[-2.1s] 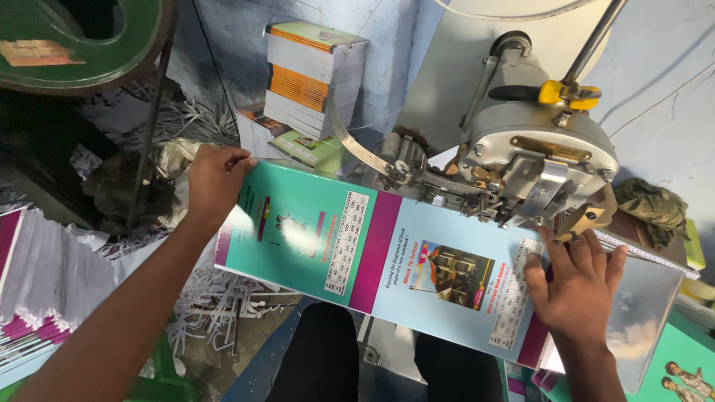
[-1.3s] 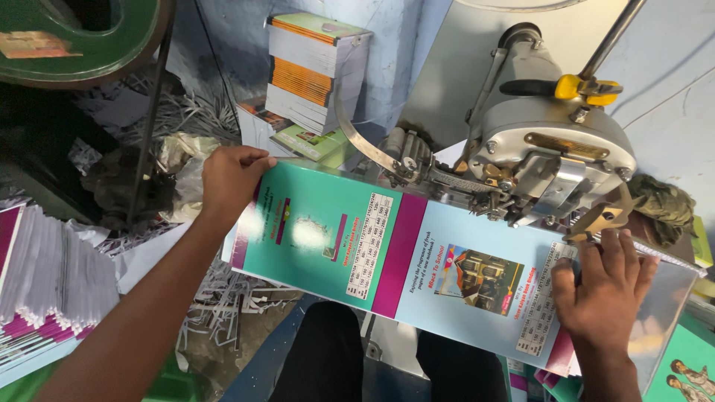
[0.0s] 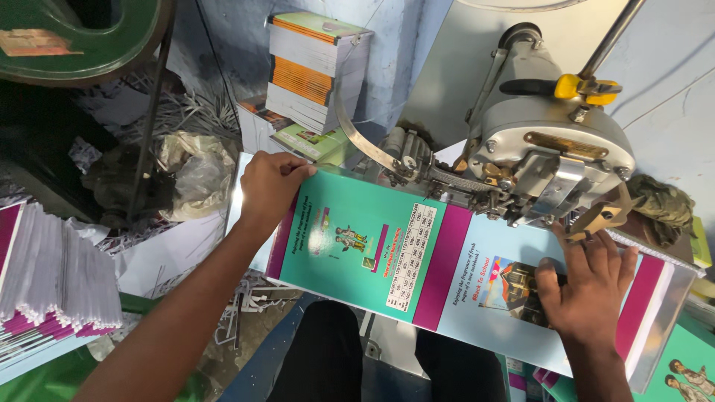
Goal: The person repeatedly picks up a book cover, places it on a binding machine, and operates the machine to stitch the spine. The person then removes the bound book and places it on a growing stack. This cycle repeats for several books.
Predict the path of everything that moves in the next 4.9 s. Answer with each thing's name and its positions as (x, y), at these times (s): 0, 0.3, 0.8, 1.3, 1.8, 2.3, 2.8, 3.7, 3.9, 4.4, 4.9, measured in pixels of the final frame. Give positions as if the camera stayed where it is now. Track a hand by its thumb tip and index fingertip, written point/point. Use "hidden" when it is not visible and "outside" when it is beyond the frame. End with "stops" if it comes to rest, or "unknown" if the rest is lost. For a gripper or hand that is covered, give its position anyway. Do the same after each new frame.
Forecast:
green and blue notebook with purple bands: (444, 266) (445, 267) (482, 278) (517, 288) (524, 289) (563, 308) (586, 302) (631, 310) (642, 314) (658, 321) (669, 328)
left hand: (312, 169)/(304, 165) (312, 172)/(298, 161) (344, 183)/(333, 182) (363, 208)/(364, 191) (366, 208)/(366, 191) (400, 222)/(401, 207) (421, 224)/(424, 207) (450, 232)/(459, 220) (456, 243)/(468, 223) (473, 256)/(485, 233) (480, 256)/(492, 236)
right hand: (542, 266)/(558, 226) (541, 263)/(563, 226) (503, 256)/(538, 219) (536, 265)/(576, 238) (542, 263)/(583, 234) (504, 270)/(540, 225) (521, 269)/(560, 228) (508, 269)/(536, 220) (516, 272)/(542, 218) (535, 278)/(564, 229) (557, 287)/(575, 237)

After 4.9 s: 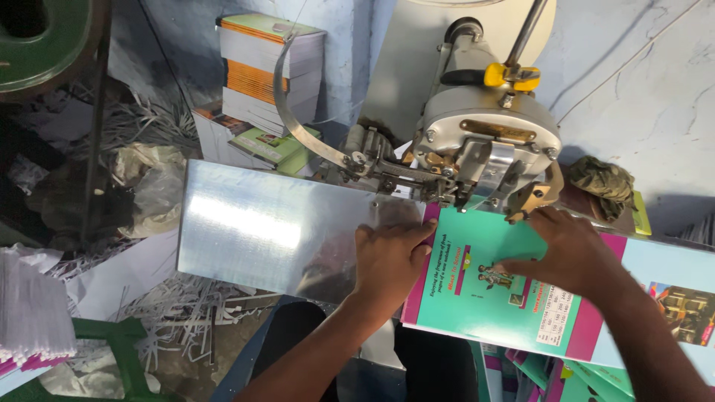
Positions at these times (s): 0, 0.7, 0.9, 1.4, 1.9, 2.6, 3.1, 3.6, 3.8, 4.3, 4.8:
green and blue notebook with purple bands: (595, 297) (663, 314) (668, 320) outside outside outside outside outside outside stops
left hand: (425, 246)/(435, 226) (477, 248)/(494, 224) (490, 249)/(506, 223) (518, 284)/(522, 235) (515, 287)/(525, 239) (514, 288)/(524, 238) (519, 291)/(530, 240) (519, 293)/(529, 241) (519, 296)/(528, 244) (497, 295)/(502, 250) (375, 265)/(371, 235)
right hand: (502, 269)/(516, 220) (615, 298)/(595, 234) (624, 295)/(622, 258) outside outside outside outside/(681, 401) outside/(701, 385) (691, 391)/(705, 357) (637, 286)/(658, 261) (473, 267)/(488, 239)

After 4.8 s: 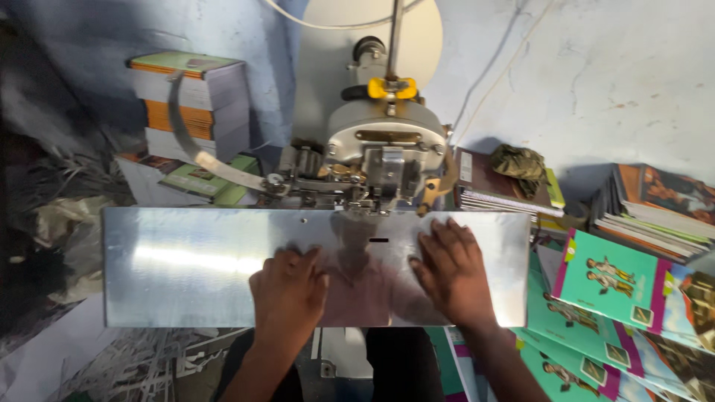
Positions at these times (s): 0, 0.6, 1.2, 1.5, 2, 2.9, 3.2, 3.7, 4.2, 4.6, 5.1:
left hand: (325, 279)/(317, 251) (227, 271)/(190, 244) (157, 294)/(125, 263) (88, 325)/(45, 296) outside outside outside outside outside outside outside
right hand: (415, 263)/(423, 235) (284, 272)/(280, 244) (191, 254)/(184, 216) (190, 255)/(182, 216) (193, 254)/(187, 217) (191, 254)/(188, 220) (194, 253)/(193, 218) (66, 318)/(87, 289) (27, 367)/(24, 364) (36, 371)/(32, 349) (39, 372)/(35, 351)

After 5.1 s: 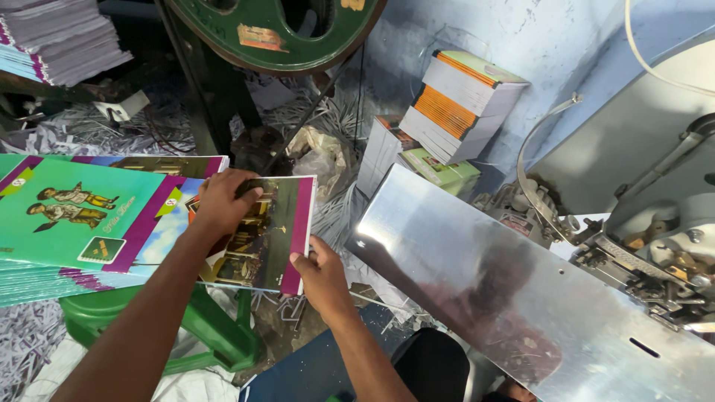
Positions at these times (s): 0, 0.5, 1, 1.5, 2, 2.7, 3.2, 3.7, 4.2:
green and blue notebook with purple bands: (145, 221) (137, 229) (165, 233) (237, 234) (308, 232) (318, 242) (331, 241) (326, 255) (345, 254)
left hand: (258, 192)/(255, 179) (250, 188)/(239, 177) (266, 181)/(256, 175) (320, 180)/(307, 169) (265, 152)/(248, 159) (192, 140)/(175, 144) (160, 173)/(167, 172) (161, 142)/(171, 136) (165, 118)/(167, 112)
right hand: (292, 255)/(291, 237) (296, 257)/(315, 227) (315, 257)/(310, 258) (380, 272)/(373, 277) (459, 297)/(453, 283) (472, 305)/(464, 294) (486, 316)/(476, 297) (501, 332)/(495, 317) (523, 350)/(526, 335)

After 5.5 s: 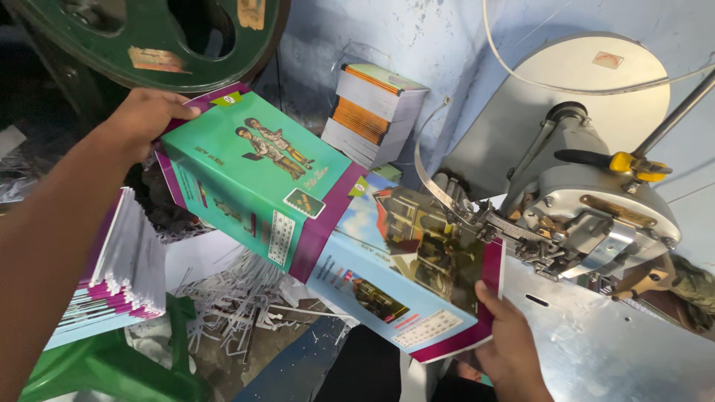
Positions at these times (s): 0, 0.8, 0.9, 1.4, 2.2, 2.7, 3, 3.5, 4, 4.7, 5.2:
green and blue notebook with purple bands: (318, 229) (331, 220) (330, 220) (340, 244) (360, 256) (377, 263) (383, 266) (389, 268) (388, 268) (406, 278) (425, 285)
left hand: (196, 108)/(199, 108) (236, 125)/(236, 125) (236, 128)/(234, 126) (239, 141)/(252, 130) (262, 159)/(270, 153) (278, 167)/(289, 162) (283, 169)/(295, 163) (288, 172)/(300, 166) (287, 171)/(298, 166) (299, 181)/(297, 166) (314, 187)/(312, 171)
right hand: (483, 284)/(468, 280) (491, 290)/(478, 294) (487, 288)/(477, 293) (515, 267)/(499, 276) (513, 291)/(538, 334) (533, 296)/(571, 312) (540, 301)/(570, 282) (544, 304)/(574, 279) (546, 304)/(574, 283) (571, 320)/(583, 286) (597, 329)/(606, 303)

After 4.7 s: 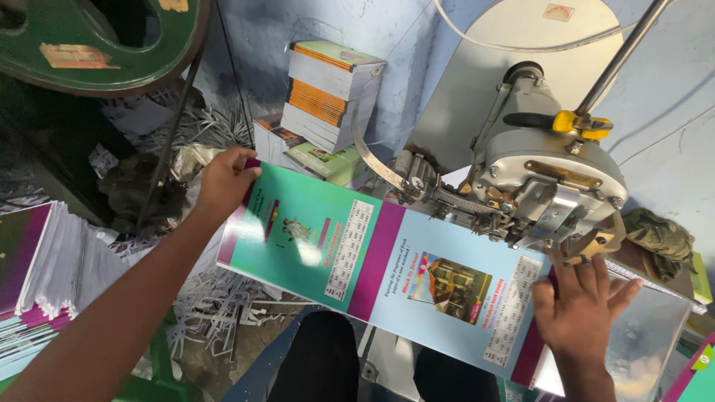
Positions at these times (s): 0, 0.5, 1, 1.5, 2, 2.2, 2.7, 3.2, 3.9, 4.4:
green and blue notebook with purple bands: (377, 261) (397, 266) (401, 269) (423, 276) (436, 283) (445, 284) (455, 288) (475, 295) (515, 309) (522, 310)
left hand: (256, 173)/(253, 157) (273, 178)/(269, 161) (276, 177)/(272, 161) (297, 185)/(291, 169) (309, 190)/(303, 172) (316, 192)/(310, 175) (325, 192)/(320, 176) (342, 197)/(333, 195) (361, 218)/(366, 203) (368, 215)/(375, 206)
right hand: (544, 284)/(553, 249) (569, 290)/(578, 262) (575, 291)/(584, 264) (523, 279)/(540, 244) (533, 282)/(556, 256) (543, 283)/(570, 271) (554, 288)/(580, 270) (503, 276)/(545, 243) (523, 287)/(565, 257) (533, 286)/(577, 262)

